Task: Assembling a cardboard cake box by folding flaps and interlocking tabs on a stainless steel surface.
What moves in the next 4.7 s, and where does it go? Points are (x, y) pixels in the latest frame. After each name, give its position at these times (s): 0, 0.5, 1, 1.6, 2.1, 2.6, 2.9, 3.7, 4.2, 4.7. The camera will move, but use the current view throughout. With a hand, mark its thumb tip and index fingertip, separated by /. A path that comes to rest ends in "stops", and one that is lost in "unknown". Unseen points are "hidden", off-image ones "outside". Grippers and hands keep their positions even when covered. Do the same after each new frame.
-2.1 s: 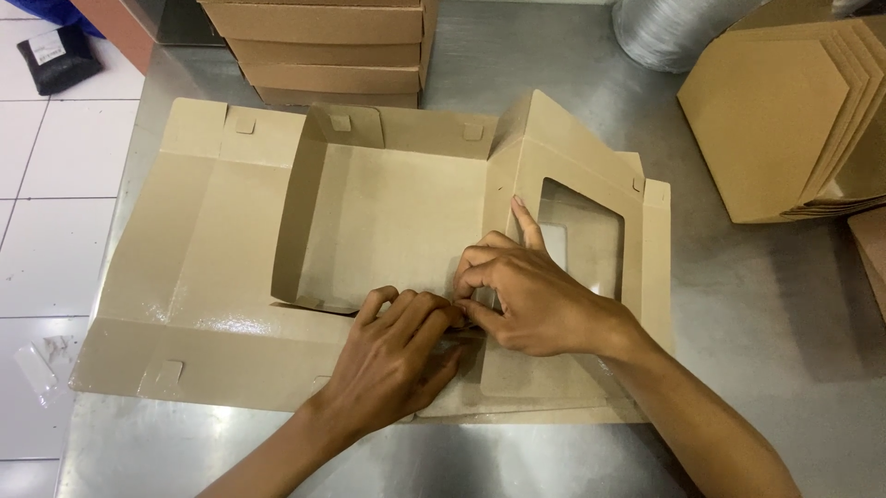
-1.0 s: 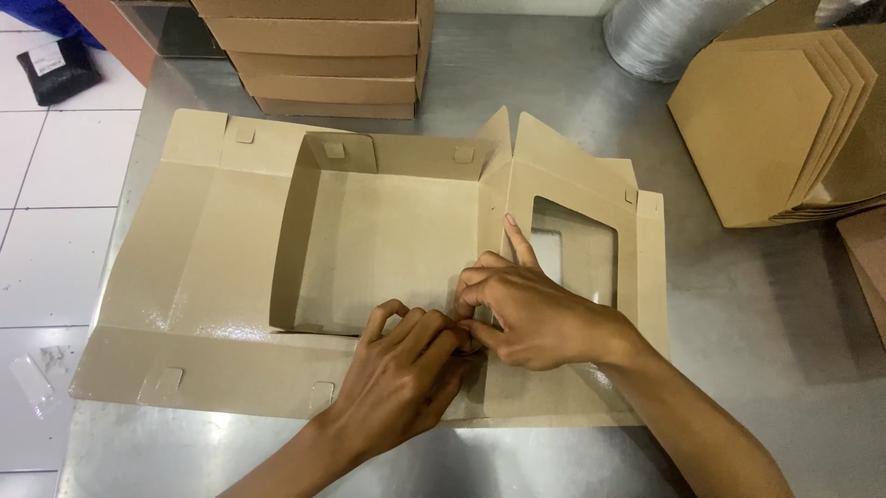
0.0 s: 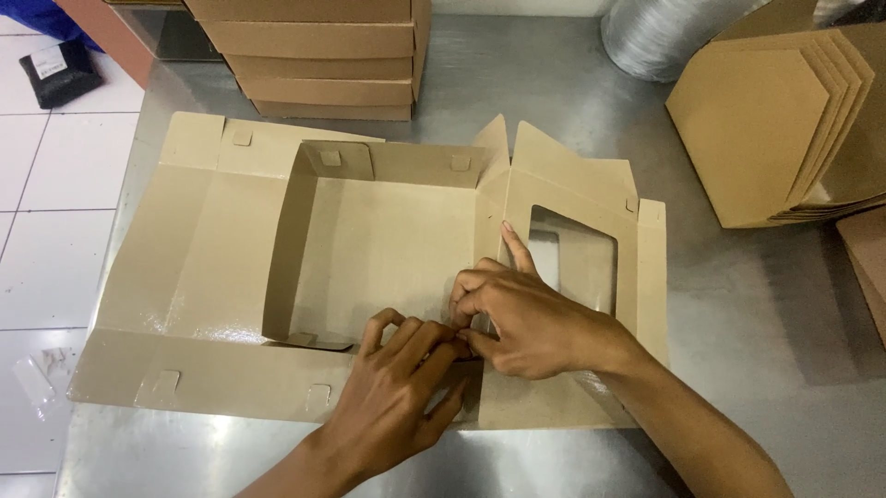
cardboard cake box with window lid: (457, 246) (461, 245) (461, 256) (495, 324) (489, 303) (498, 262) (477, 253) (484, 239) (499, 244) (495, 232)
left hand: (459, 376)/(461, 364) (451, 354)/(456, 360) (433, 361)/(451, 357) (408, 264)/(424, 280) (338, 226)/(351, 233) (358, 161)/(366, 125) (431, 216)/(438, 166) (475, 388)/(480, 376) (477, 335)/(499, 325) (509, 312)/(516, 303)
right hand: (469, 336)/(468, 345) (469, 341)/(468, 348) (482, 282)/(492, 275) (557, 409)/(528, 332) (511, 334)/(530, 344) (503, 283)/(543, 320) (532, 291)/(505, 272) (554, 324)/(559, 319) (599, 333)/(598, 334) (550, 338)/(551, 336)

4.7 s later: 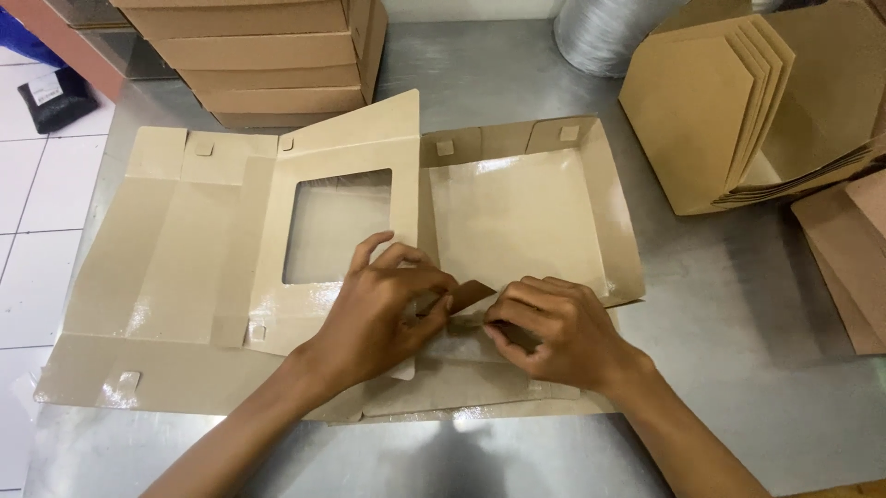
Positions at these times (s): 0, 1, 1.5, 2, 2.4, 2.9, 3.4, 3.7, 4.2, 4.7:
cardboard cake box with window lid: (432, 224) (439, 205) (439, 209) (440, 214) (440, 218) (437, 209) (429, 214) (432, 214) (432, 212) (417, 235)
left hand: (448, 302)/(454, 293) (455, 289)/(465, 274) (464, 297)/(471, 285) (465, 302)/(471, 294) (463, 312)/(470, 304) (447, 300)/(446, 304) (456, 312)/(448, 335) (457, 311)/(444, 332) (462, 317)/(448, 333) (463, 326)/(452, 339)
right hand: (491, 326)/(490, 324) (483, 301)/(492, 324) (479, 316)/(488, 333) (479, 316)/(492, 336) (483, 306)/(495, 334) (480, 310)/(478, 330) (465, 333)/(463, 326) (468, 328)/(457, 322) (469, 337)/(456, 332) (475, 342)/(465, 346)

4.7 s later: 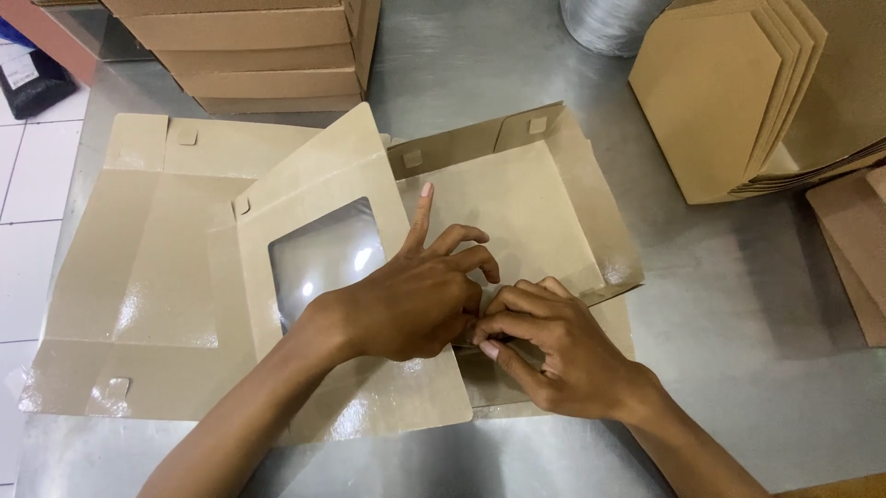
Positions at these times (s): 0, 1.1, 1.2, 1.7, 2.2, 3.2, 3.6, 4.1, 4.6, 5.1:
cardboard cake box with window lid: (422, 232) (423, 231) (424, 234) (426, 221) (432, 240) (428, 236) (425, 237) (428, 239) (432, 245) (435, 246)
left hand: (473, 328)/(461, 341) (468, 317)/(455, 340) (469, 318)/(457, 341) (465, 320)/(456, 323) (464, 334)/(457, 340) (466, 320)/(444, 341) (459, 321)/(453, 347) (462, 315)/(441, 337) (481, 358)/(493, 315) (418, 352)/(463, 357)
right hand: (486, 346)/(475, 349) (477, 353)/(477, 345) (477, 355)/(479, 350) (470, 341)/(474, 339) (474, 347)/(480, 345) (481, 344)/(472, 349) (474, 357)/(466, 358) (471, 357)/(467, 348) (520, 329)/(517, 297) (633, 229)/(610, 209)

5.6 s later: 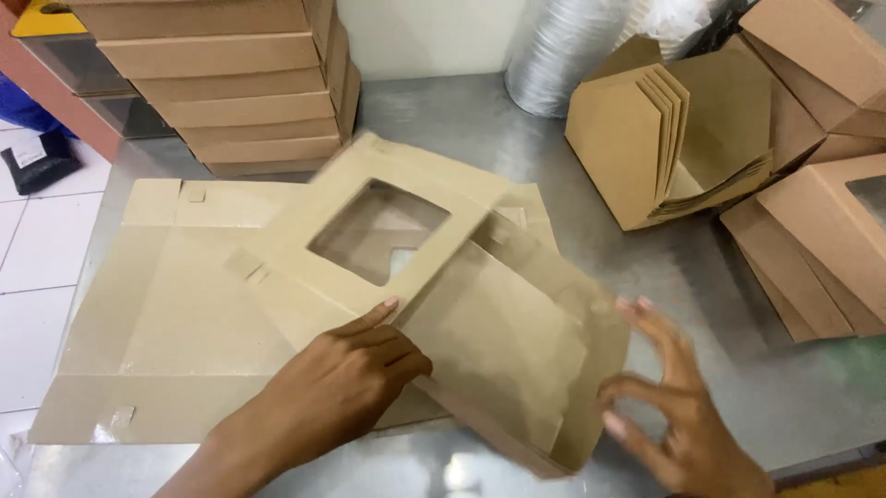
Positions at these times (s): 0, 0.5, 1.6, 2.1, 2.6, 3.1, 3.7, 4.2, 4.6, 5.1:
cardboard cake box with window lid: (443, 284) (470, 290) (439, 257) (452, 214) (446, 202) (441, 204) (375, 202) (397, 202) (399, 202) (390, 190)
left hand: (392, 362)/(408, 379) (387, 321)/(394, 313) (354, 217)/(332, 194) (365, 175)/(329, 103) (381, 165)/(338, 108) (420, 171)/(368, 101) (481, 223)/(450, 251) (477, 231)/(480, 224) (485, 230)/(474, 204) (463, 213)/(462, 203)
right hand: (604, 416)/(596, 410) (476, 474)/(488, 486) (541, 193)/(562, 174) (566, 153)/(578, 133) (547, 168)/(563, 177) (532, 187)/(548, 217) (472, 228)/(498, 231) (526, 199)/(526, 187) (514, 200)/(519, 197) (511, 198)/(506, 194)

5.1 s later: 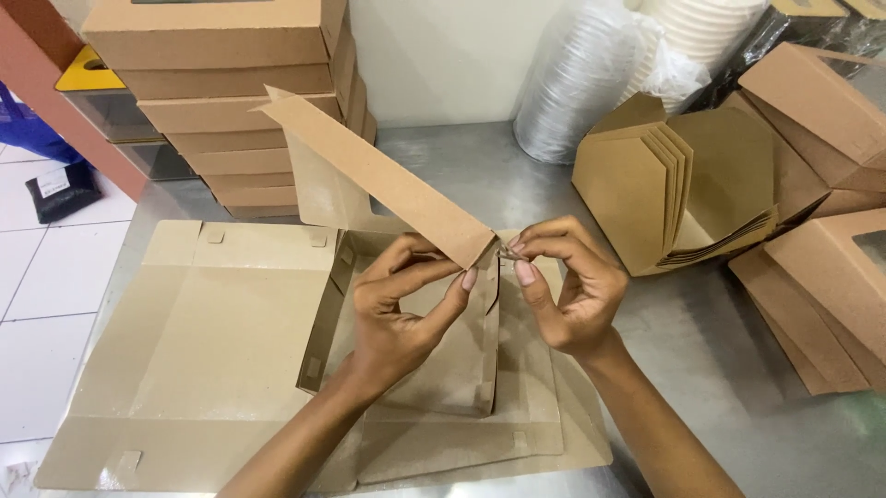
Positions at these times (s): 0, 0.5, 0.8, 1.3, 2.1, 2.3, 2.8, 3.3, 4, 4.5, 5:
cardboard cake box with window lid: (401, 249) (407, 256) (389, 266) (393, 263) (387, 274) (388, 265) (387, 280) (387, 265) (384, 251) (394, 260) (398, 251)
left hand: (472, 272)/(470, 263) (479, 281)/(471, 272) (474, 286)/(474, 279) (480, 286)/(476, 278) (477, 314)/(480, 293) (470, 301)/(476, 273) (484, 296)/(485, 286) (473, 286)/(464, 259) (456, 265)/(454, 259) (473, 272)/(465, 233) (491, 284)/(485, 230)
right hand: (518, 258)/(514, 253) (509, 260)/(505, 255) (506, 263)/(504, 257) (497, 265)/(497, 260) (496, 269)/(488, 256) (496, 267)/(497, 249) (490, 275)/(493, 267) (491, 277)/(493, 272) (497, 267)/(487, 252) (503, 245)/(509, 262) (495, 260)/(523, 207)

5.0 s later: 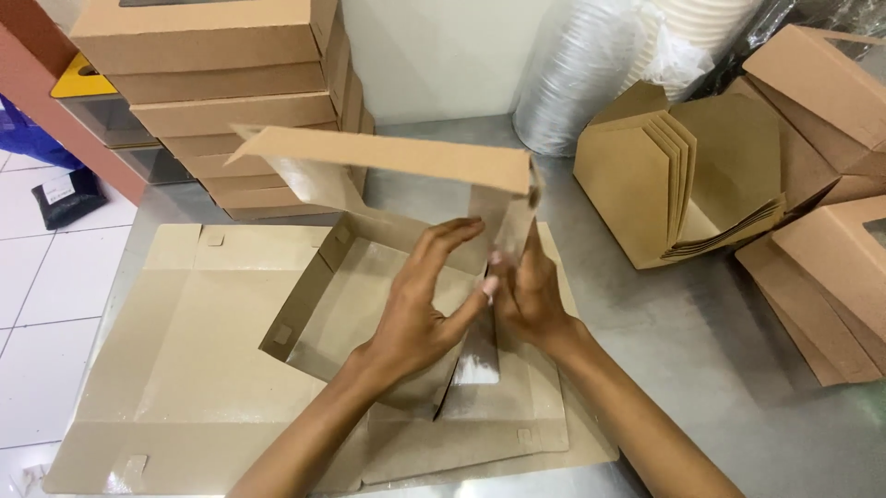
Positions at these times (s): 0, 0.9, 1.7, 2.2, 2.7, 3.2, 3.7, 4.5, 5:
cardboard cake box with window lid: (395, 249) (373, 251) (374, 253) (362, 272) (362, 269) (362, 275) (364, 264) (364, 243) (367, 250)
left hand: (489, 280)/(481, 226) (457, 273)/(458, 259) (462, 267)/(461, 266) (477, 283)/(463, 278) (494, 287)/(477, 275) (474, 290)/(468, 278) (478, 287)/(470, 272) (472, 282)/(416, 241) (473, 280)/(437, 249)
right hand: (494, 256)/(521, 202) (444, 289)/(480, 248) (481, 276)/(487, 267) (483, 286)/(507, 250) (499, 270)/(503, 264) (493, 280)/(494, 275) (487, 279)/(500, 260) (458, 293)/(499, 246) (451, 291)/(479, 240)

